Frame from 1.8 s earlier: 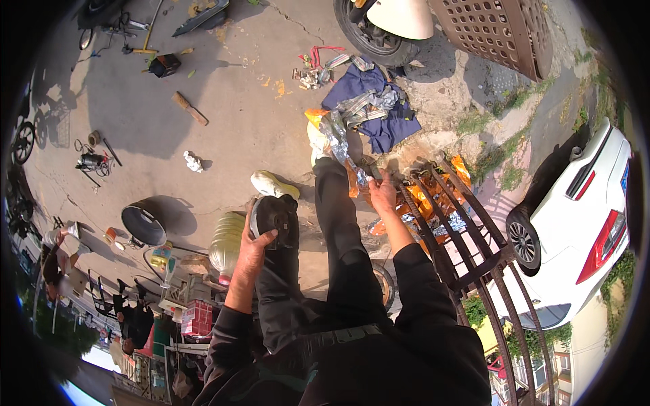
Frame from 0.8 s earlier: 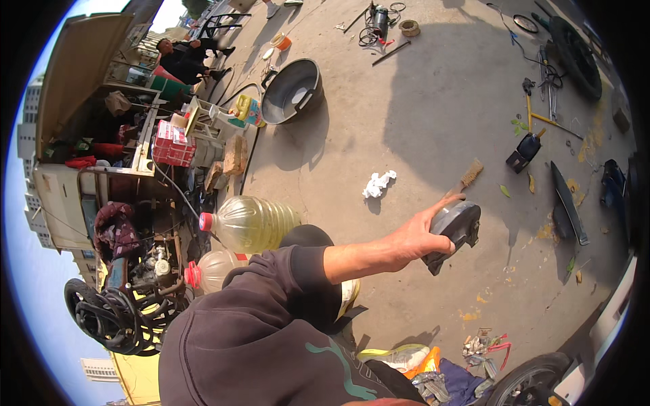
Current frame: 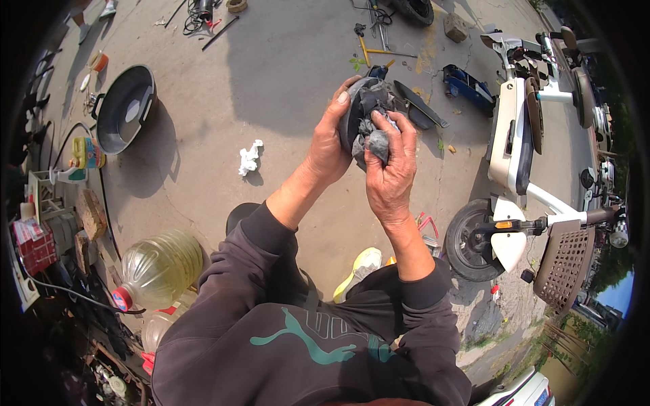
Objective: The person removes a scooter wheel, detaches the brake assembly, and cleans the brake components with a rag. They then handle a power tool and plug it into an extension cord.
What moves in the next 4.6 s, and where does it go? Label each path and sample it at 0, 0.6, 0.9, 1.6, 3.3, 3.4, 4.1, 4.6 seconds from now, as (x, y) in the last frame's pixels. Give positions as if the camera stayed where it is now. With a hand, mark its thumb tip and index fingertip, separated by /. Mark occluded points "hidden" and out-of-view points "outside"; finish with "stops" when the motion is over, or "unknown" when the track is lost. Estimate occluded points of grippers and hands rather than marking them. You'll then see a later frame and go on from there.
black drum brake plate: (362, 110) (316, 127) (328, 131) (341, 147) (300, 118) (297, 117) (323, 124) (318, 136)
gray rag: (375, 137) (318, 131) (332, 141) (356, 120) (368, 158) (368, 158) (351, 139) (347, 150)
left hand: (341, 90)/(364, 80) (293, 119)/(310, 101) (303, 119)/(324, 105) (331, 123)/(327, 102) (266, 108)/(301, 100) (255, 107)/(288, 93) (315, 122)/(309, 90) (315, 140)/(304, 91)
right hand: (362, 149)/(377, 113) (312, 142)/(316, 126) (326, 150)/(329, 134) (348, 120)/(351, 106) (347, 166)/(341, 153) (380, 150)/(377, 136) (347, 136)/(350, 122) (347, 143)/(349, 135)

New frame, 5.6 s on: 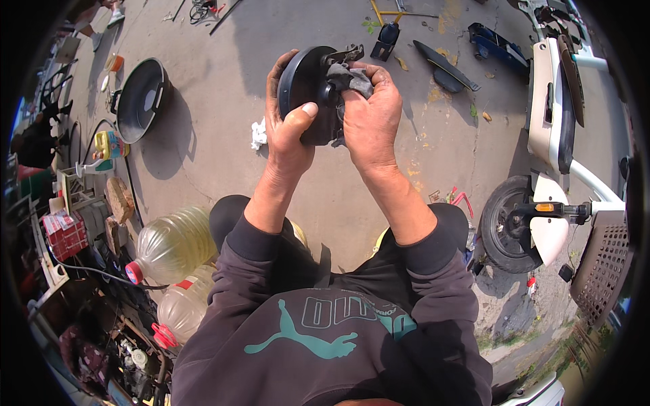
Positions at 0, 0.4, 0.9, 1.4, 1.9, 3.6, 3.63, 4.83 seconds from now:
black drum brake plate: (313, 95) (281, 85) (305, 78) (302, 84) (265, 80) (266, 93) (268, 93) (315, 121)
gray rag: (350, 81) (410, 83) (345, 85) (344, 71) (406, 85) (365, 84) (380, 96) (403, 129)
left hand: (311, 105)/(296, 51) (237, 94)/(267, 61) (284, 83)/(303, 61) (282, 83)/(297, 61) (222, 94)/(246, 59) (223, 95)/(247, 74) (223, 95)/(246, 74) (278, 107)/(312, 88)
right hand: (342, 85)/(346, 71) (413, 62)/(419, 56) (338, 98)/(339, 80) (337, 82)/(334, 65) (411, 65)/(411, 60) (381, 92)/(372, 74) (388, 90)/(382, 69) (398, 81)/(385, 81)

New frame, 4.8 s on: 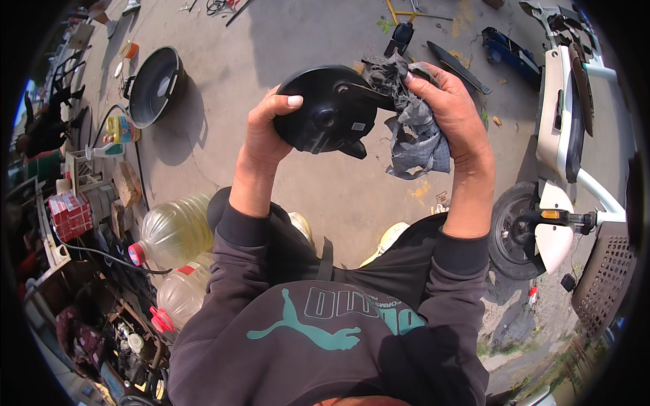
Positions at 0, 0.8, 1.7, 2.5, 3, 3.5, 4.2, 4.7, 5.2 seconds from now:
black drum brake plate: (325, 110) (338, 150) (371, 103) (374, 97) (376, 95) (364, 75) (349, 72) (371, 81) (358, 78)
gray rag: (411, 122) (399, 168) (399, 139) (402, 136) (409, 140) (420, 127) (371, 96) (435, 88) (362, 107)
left hand: (290, 94)/(323, 78) (346, 96)/(341, 85) (385, 153)/(342, 84) (390, 163)/(350, 84) (381, 150)/(353, 85) (368, 130)/(332, 61) (368, 120)/(318, 60) (372, 133)/(339, 62) (358, 121)/(334, 58)
right hand: (408, 74)/(396, 75) (362, 102)/(352, 120) (382, 70)/(375, 83) (377, 85)/(374, 85) (391, 75)/(384, 82) (423, 64)/(410, 67) (376, 99)/(372, 79) (441, 54)/(440, 54) (369, 111)/(365, 96)

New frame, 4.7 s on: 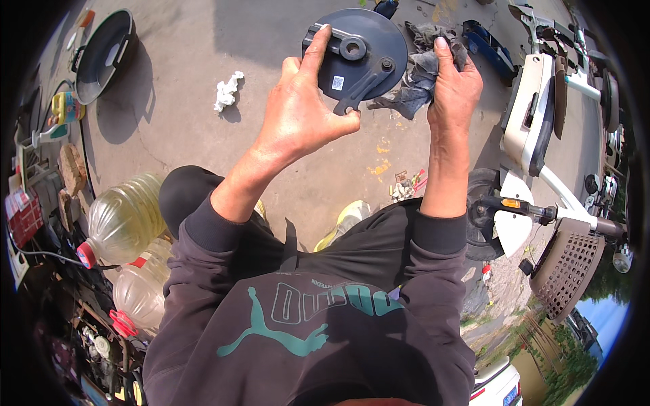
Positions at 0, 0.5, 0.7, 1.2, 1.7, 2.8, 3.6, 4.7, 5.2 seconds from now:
black drum brake plate: (354, 56) (339, 50) (339, 53) (350, 64) (361, 85) (340, 74) (344, 53) (327, 74) (340, 101)
gray rag: (421, 73) (340, 82) (335, 83) (412, 84) (415, 57) (369, 86) (388, 117) (363, 148) (385, 136)
left hand: (347, 112)/(322, 30) (330, 97)/(317, 24) (329, 100)/(316, 28) (326, 111)/(320, 34) (327, 131)/(335, 47) (315, 117)/(308, 41) (330, 79)/(304, 22) (302, 57)/(286, 27) (327, 112)/(311, 80)
right hand: (437, 41)/(433, 40) (347, 88)/(345, 71) (352, 83)/(354, 68) (427, 51)/(432, 48) (401, 56)/(410, 43) (383, 78)/(384, 68) (386, 58)/(384, 56) (371, 67)/(344, 62) (350, 83)/(382, 55)

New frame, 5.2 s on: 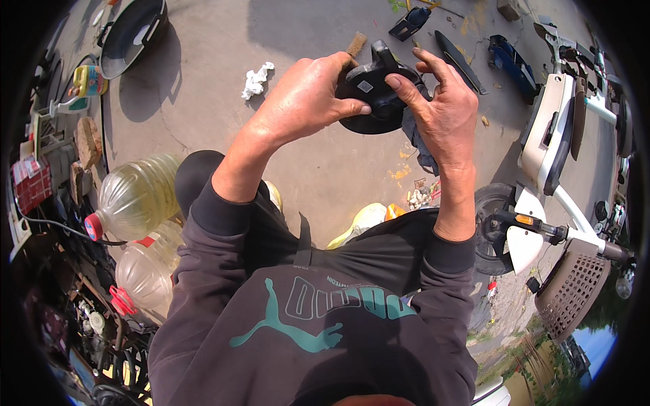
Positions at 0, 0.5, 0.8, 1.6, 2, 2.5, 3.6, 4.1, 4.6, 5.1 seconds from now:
black drum brake plate: (376, 95) (392, 91) (410, 92) (422, 75) (393, 83) (385, 73) (365, 72) (386, 74) (372, 81) (364, 74)
gray rag: (416, 134) (409, 136) (423, 151) (437, 122) (477, 117) (417, 51) (397, 62) (446, 71) (417, 55) (339, 83)
left hand: (362, 105)/(349, 73) (387, 89)/(376, 84) (384, 100)/(387, 80) (391, 89)/(382, 56) (386, 81)/(379, 75) (388, 89)/(376, 68) (360, 97)/(360, 64) (384, 110)/(373, 65) (371, 99)/(368, 79) (367, 94)/(359, 82)
right hand: (388, 78)/(419, 57) (393, 61)/(428, 79) (427, 48)/(448, 71) (478, 45)/(464, 69) (540, 73)/(503, 75) (410, 62)/(419, 40) (407, 79)/(408, 54) (461, 63)/(459, 48) (402, 70)/(414, 51) (365, 90)/(374, 65)

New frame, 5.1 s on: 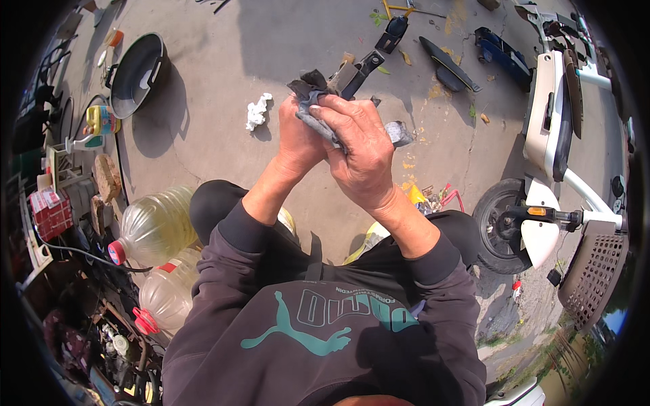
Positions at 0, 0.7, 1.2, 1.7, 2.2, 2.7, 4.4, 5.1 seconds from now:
black drum brake plate: (343, 93) (349, 84) (358, 79) (342, 85) (334, 93) (336, 104) (339, 82) (366, 98)
gray rag: (317, 107) (458, 88) (331, 111) (394, 78) (383, 66) (378, 86) (380, 144) (388, 136)
left hand: (349, 112)/(340, 102) (355, 109)/(343, 91) (352, 112)/(344, 91) (349, 101)/(336, 90) (326, 81)/(338, 64) (327, 81)/(336, 73) (302, 58)/(331, 64) (335, 71)/(359, 88)
right hand: (342, 109)/(343, 85) (495, 74)/(483, 66) (350, 120)/(352, 97) (413, 62)/(420, 56) (376, 76)/(385, 55) (388, 70)/(387, 70) (374, 109)/(375, 77) (377, 106)/(382, 78)

